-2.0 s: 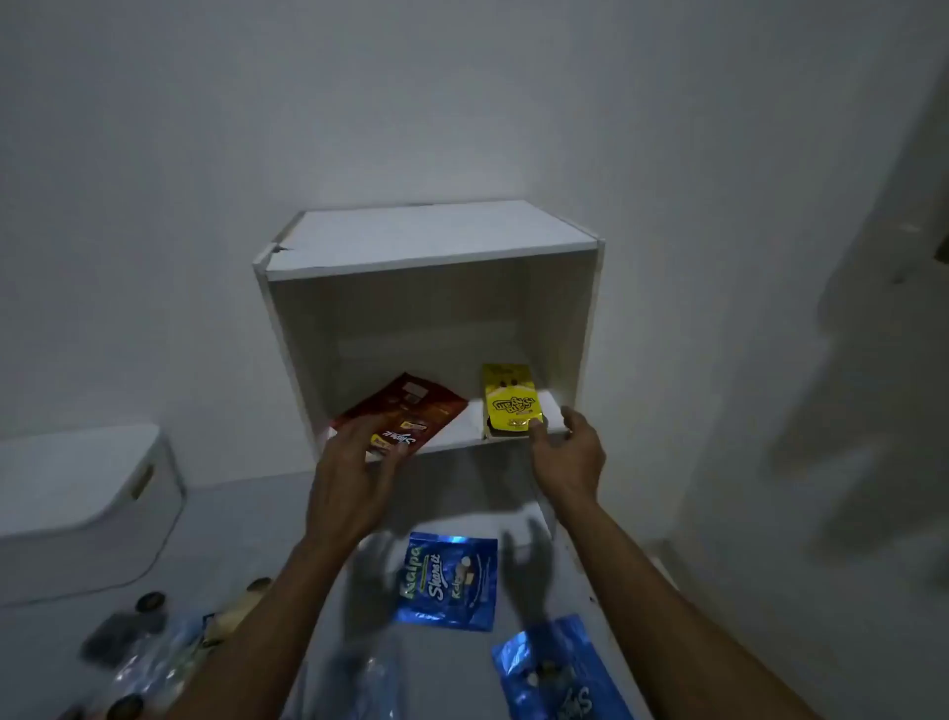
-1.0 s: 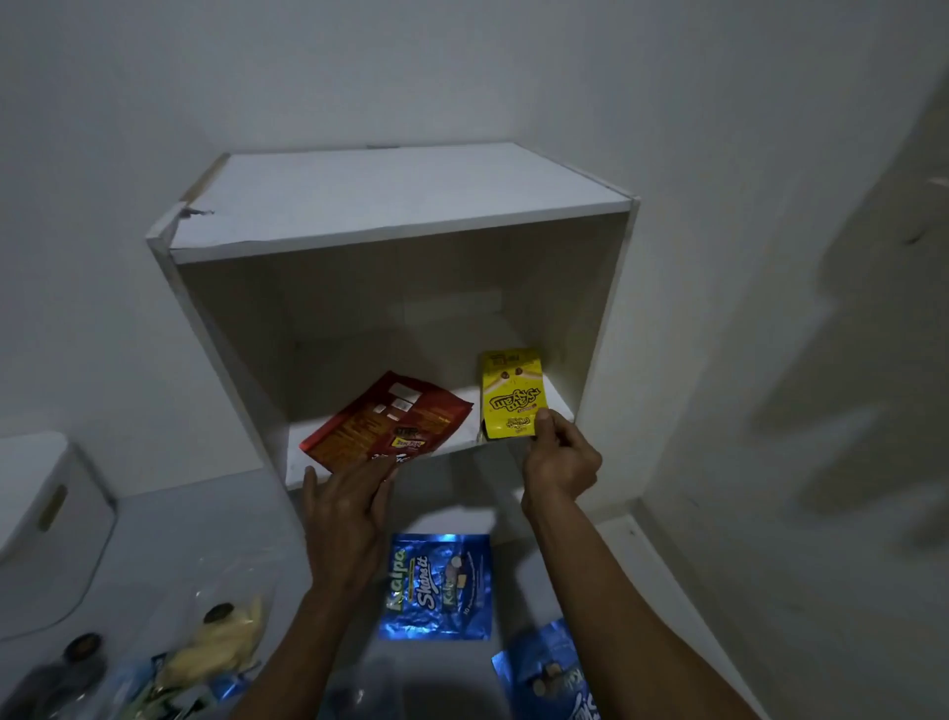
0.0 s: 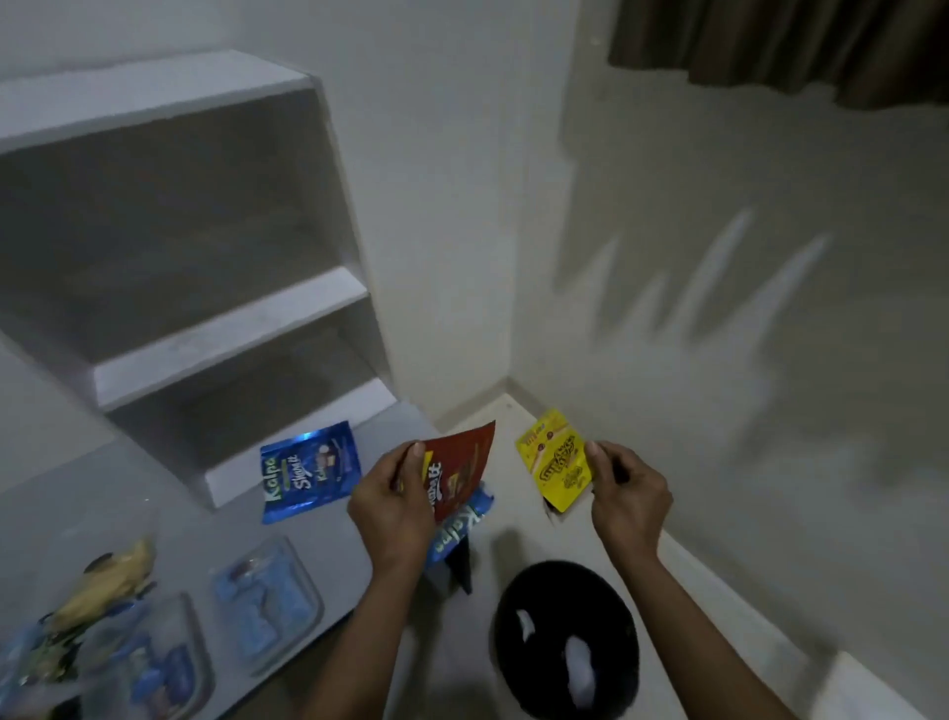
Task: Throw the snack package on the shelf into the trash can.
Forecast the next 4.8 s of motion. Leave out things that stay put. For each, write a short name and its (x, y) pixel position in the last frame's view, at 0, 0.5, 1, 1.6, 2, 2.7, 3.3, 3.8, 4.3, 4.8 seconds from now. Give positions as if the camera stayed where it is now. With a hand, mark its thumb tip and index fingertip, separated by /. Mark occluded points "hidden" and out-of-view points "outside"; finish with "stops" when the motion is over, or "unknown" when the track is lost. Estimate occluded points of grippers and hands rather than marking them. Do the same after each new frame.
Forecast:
red snack packet: (457, 468) (535, 581) (565, 642) (533, 648) stops
yellow snack packet: (556, 460) (632, 626) (593, 644) (573, 678) stops
blue Kalpa snack pouch: (310, 471) (310, 471) (310, 471) (310, 471) (310, 471) (310, 471) (314, 476) (313, 470) (366, 467) (512, 592)
blue Kalpa snack pouch: (461, 524) (461, 524) (461, 524) (461, 524) (461, 524) (433, 516) (438, 525) (432, 503) (488, 505) (627, 599)
left hand: (413, 446)/(417, 443) (528, 552)/(529, 555) (576, 570)/(575, 577) (510, 561)/(500, 554) (344, 620)/(336, 612) (300, 481)/(293, 478) (292, 468)/(275, 447) (269, 458)/(272, 459) (338, 474)/(334, 476) (486, 567)/(487, 581)
right hand: (593, 447)/(590, 450) (679, 611)/(671, 616) (649, 599)/(652, 591) (600, 547)/(607, 539) (472, 575)/(481, 566) (409, 466)/(428, 451) (406, 479)/(435, 451) (429, 449)/(433, 456) (508, 468)/(513, 492) (660, 567)/(649, 578)

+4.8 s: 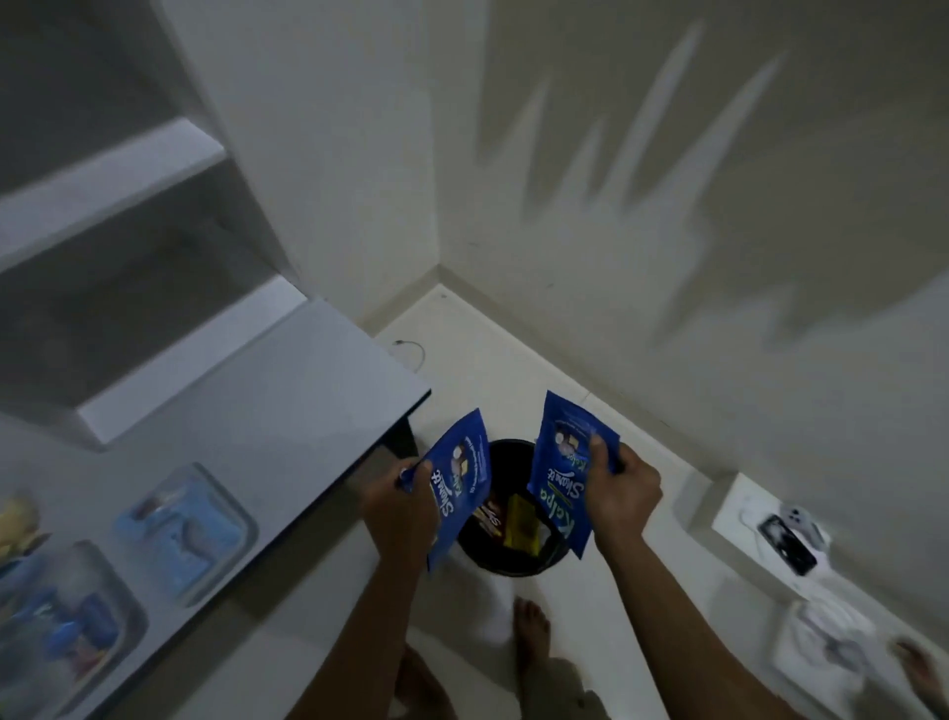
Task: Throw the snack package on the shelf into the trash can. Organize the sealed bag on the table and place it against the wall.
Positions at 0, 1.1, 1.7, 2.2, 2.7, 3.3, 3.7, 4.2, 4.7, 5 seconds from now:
blue Kalpa snack pouch: (455, 481) (536, 478) hidden hidden hidden hidden hidden hidden hidden hidden
blue Kalpa snack pouch: (569, 469) (547, 466) hidden hidden hidden hidden hidden hidden hidden hidden
left hand: (425, 463)/(428, 476) (506, 457)/(489, 459) (264, 695)/(251, 691) outside outside outside outside outside outside outside
right hand: (602, 436)/(591, 447) (576, 446)/(584, 443) (363, 570)/(372, 559) outside outside outside outside outside outside outside

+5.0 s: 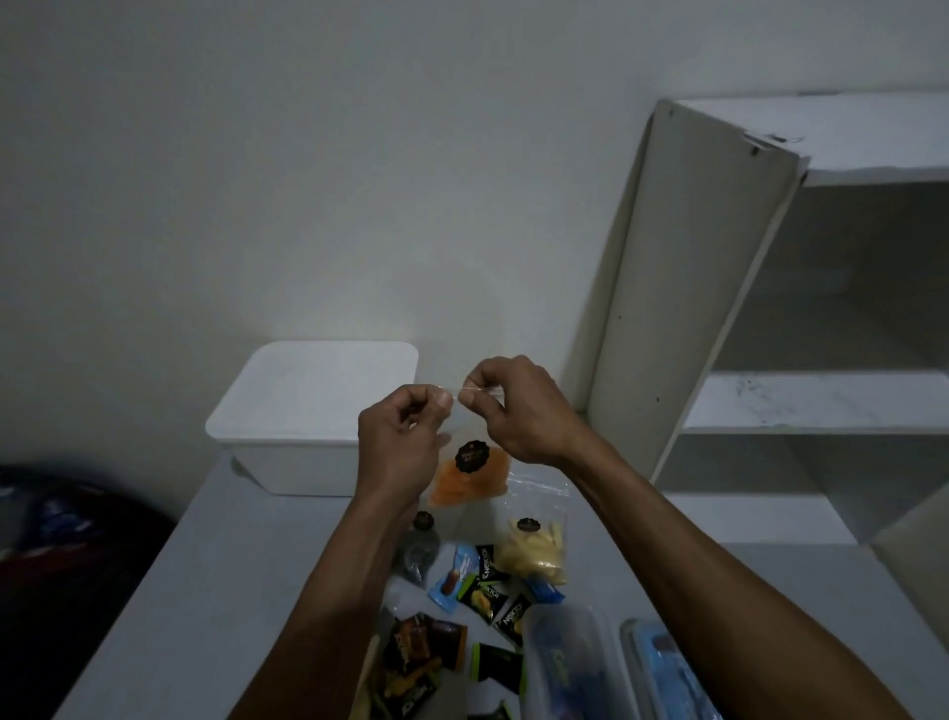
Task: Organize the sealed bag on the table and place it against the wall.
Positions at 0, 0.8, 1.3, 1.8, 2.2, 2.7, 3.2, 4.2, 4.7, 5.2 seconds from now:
zip bag of orange sticks: (472, 457) (460, 425) (464, 427) (470, 422) (473, 420) (478, 413) (481, 432) (468, 422) (467, 427) (464, 451)
left hand: (445, 394)/(450, 399) (440, 366)/(448, 369) (449, 369)/(453, 369) (454, 369)/(455, 370) (451, 365)/(453, 364) (439, 357)/(446, 356) (463, 362)/(465, 361) (447, 375)/(464, 395) (455, 392)/(467, 405) (452, 405)/(459, 417)
right hand: (458, 387)/(464, 399) (467, 363)/(470, 373) (475, 365)/(477, 374) (497, 363)/(505, 371) (501, 360)/(509, 368) (510, 356)/(514, 366) (483, 366)/(491, 382) (477, 397)/(474, 411) (480, 405)/(476, 421) (475, 431)/(481, 424)

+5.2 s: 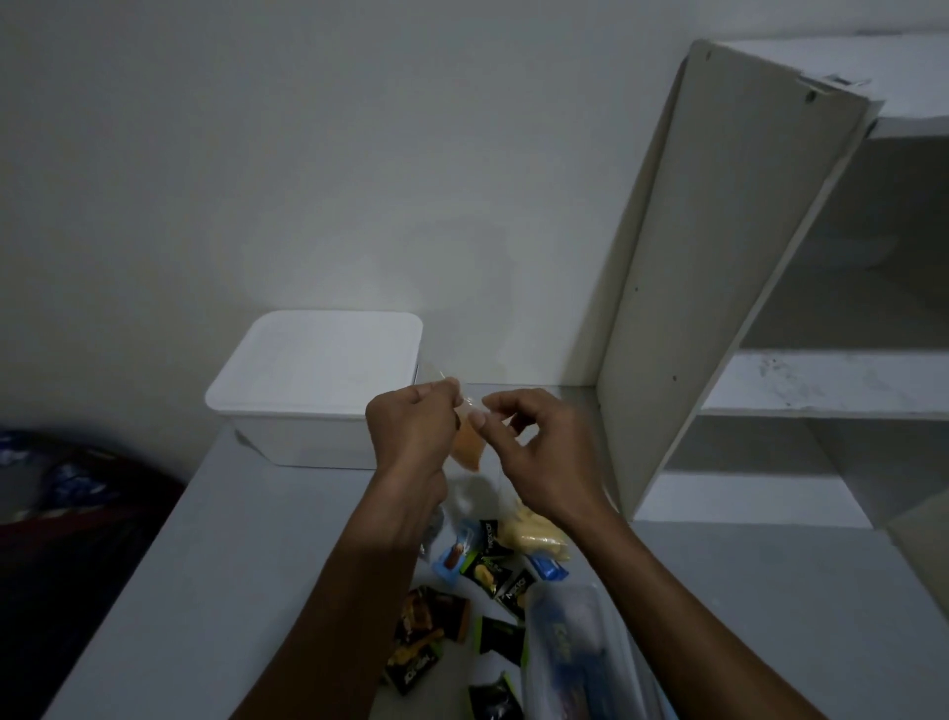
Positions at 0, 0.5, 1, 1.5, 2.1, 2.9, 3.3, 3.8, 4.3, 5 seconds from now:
zip bag of orange sticks: (467, 430) (460, 440) (470, 443) (495, 375) (481, 367) (476, 360) stops
zip bag of straight yellow sticks: (366, 643) (366, 643) (366, 643) (366, 643) (366, 643) (366, 643) (366, 643) (371, 639) (374, 626) (389, 571)
left hand: (454, 383)/(462, 395) (410, 359)/(400, 368) (428, 374)/(431, 368) (466, 347)/(468, 345) (459, 354)/(455, 354) (470, 343)/(473, 336) (337, 499)/(333, 496) (342, 610)/(315, 597) (336, 586)/(329, 581) (329, 512)/(338, 508)
right hand: (478, 411)/(484, 404) (501, 384)/(494, 390) (530, 382)/(526, 384) (530, 346)/(529, 351) (503, 347)/(504, 348) (504, 369)/(510, 370) (442, 517)/(441, 506) (384, 605)/(388, 577) (376, 574)/(397, 544) (370, 519)/(379, 519)

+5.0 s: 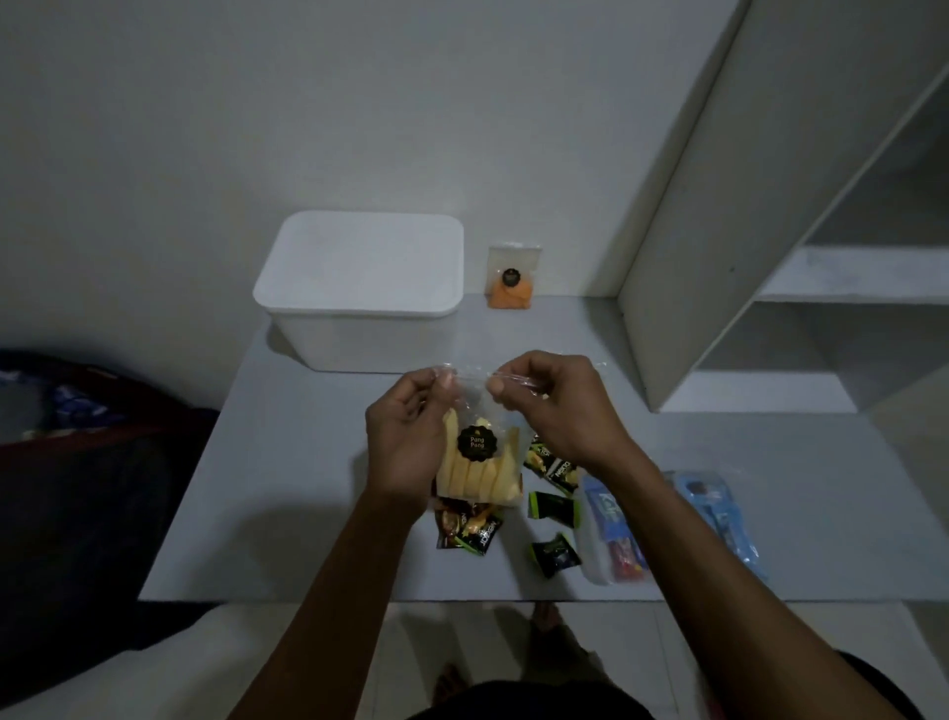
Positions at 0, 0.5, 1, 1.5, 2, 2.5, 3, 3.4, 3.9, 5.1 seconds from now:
zip bag of straight yellow sticks: (479, 442) (517, 393) (535, 355) (547, 339) (567, 330) (571, 317) (578, 300) (582, 305) (582, 304) (571, 314)
left hand: (449, 379)/(457, 376) (498, 323)/(505, 326) (511, 286)/(517, 289) (535, 272)/(540, 273) (547, 262)/(552, 262) (547, 254)/(552, 255) (543, 242)/(545, 240) (551, 246)/(558, 244) (556, 245)/(563, 243) (550, 261)/(563, 280)
right hand: (492, 382)/(495, 384) (521, 337)/(528, 333) (529, 285)/(535, 295) (553, 271)/(554, 279) (579, 264)/(577, 267) (596, 249)/(595, 258) (619, 239)/(615, 247) (595, 238)/(597, 253) (577, 238)/(580, 251) (573, 271)/(572, 292)

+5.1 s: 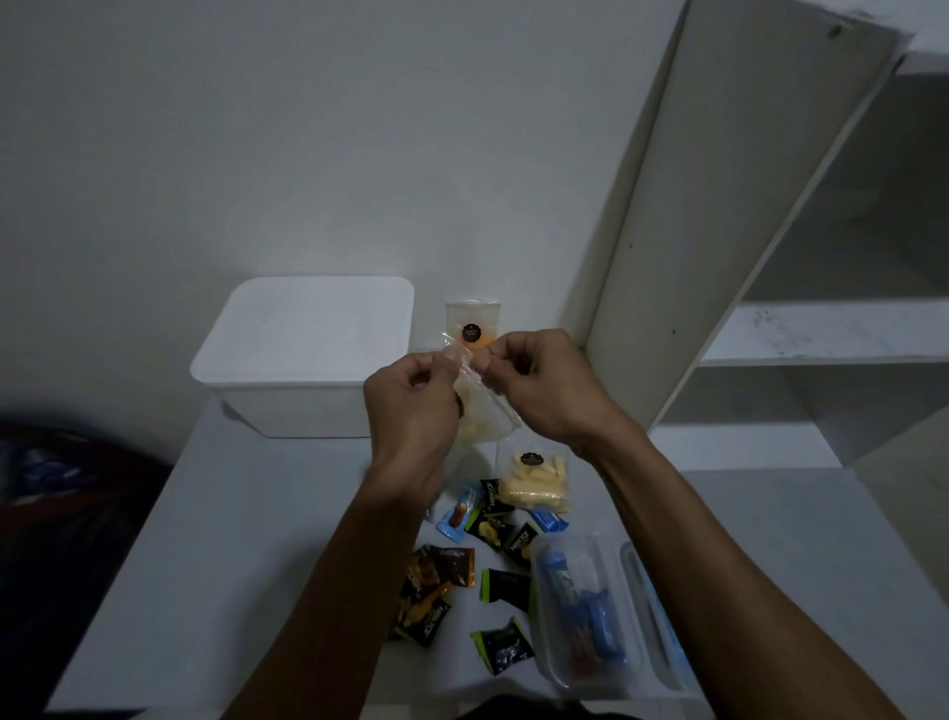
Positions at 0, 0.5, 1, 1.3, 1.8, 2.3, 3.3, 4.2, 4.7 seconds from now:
zip bag of straight yellow sticks: (477, 401) (473, 411) (462, 412) (453, 441) (421, 449) (503, 377) (541, 320) stops
zip bag of jumbled yellow sticks: (532, 472) (532, 472) (532, 472) (532, 472) (532, 472) (532, 472) (532, 472) (530, 468) (521, 422)
left hand: (451, 346)/(467, 366) (454, 368)/(465, 377) (443, 377)/(458, 393) (423, 369)/(427, 357) (384, 395)/(385, 392) (471, 342)/(467, 341) (523, 306)/(522, 303) (514, 442)/(493, 441) (492, 405)/(495, 408)
right hand: (478, 356)/(478, 377) (475, 372)/(475, 393) (481, 387)/(476, 402) (488, 389)/(493, 405) (480, 408)/(481, 411) (549, 346)/(549, 350) (569, 312)/(565, 313) (559, 445)/(572, 434) (552, 395)/(565, 382)

